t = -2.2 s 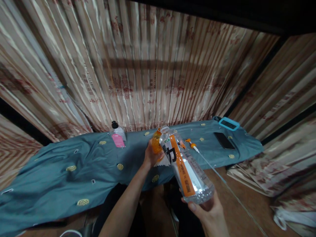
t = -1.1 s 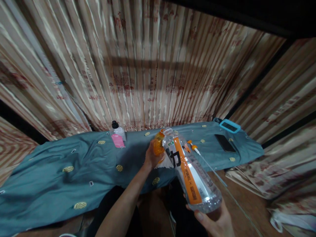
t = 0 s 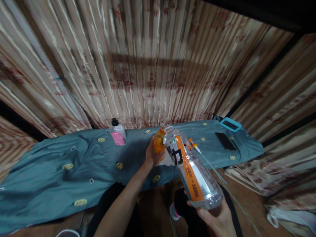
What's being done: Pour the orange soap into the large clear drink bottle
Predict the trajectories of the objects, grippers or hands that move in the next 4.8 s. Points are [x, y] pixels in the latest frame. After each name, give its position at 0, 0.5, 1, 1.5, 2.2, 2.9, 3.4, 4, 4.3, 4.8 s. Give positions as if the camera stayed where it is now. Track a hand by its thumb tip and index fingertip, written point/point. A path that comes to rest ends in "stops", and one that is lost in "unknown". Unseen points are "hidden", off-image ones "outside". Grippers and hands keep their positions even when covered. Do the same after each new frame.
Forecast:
right hand: [197, 204]/[203, 181] [197, 210]/[205, 187] [197, 207]/[205, 186] [200, 206]/[207, 183] [197, 204]/[207, 183] [194, 205]/[207, 185] [195, 204]/[206, 183] [196, 204]/[207, 185] stops

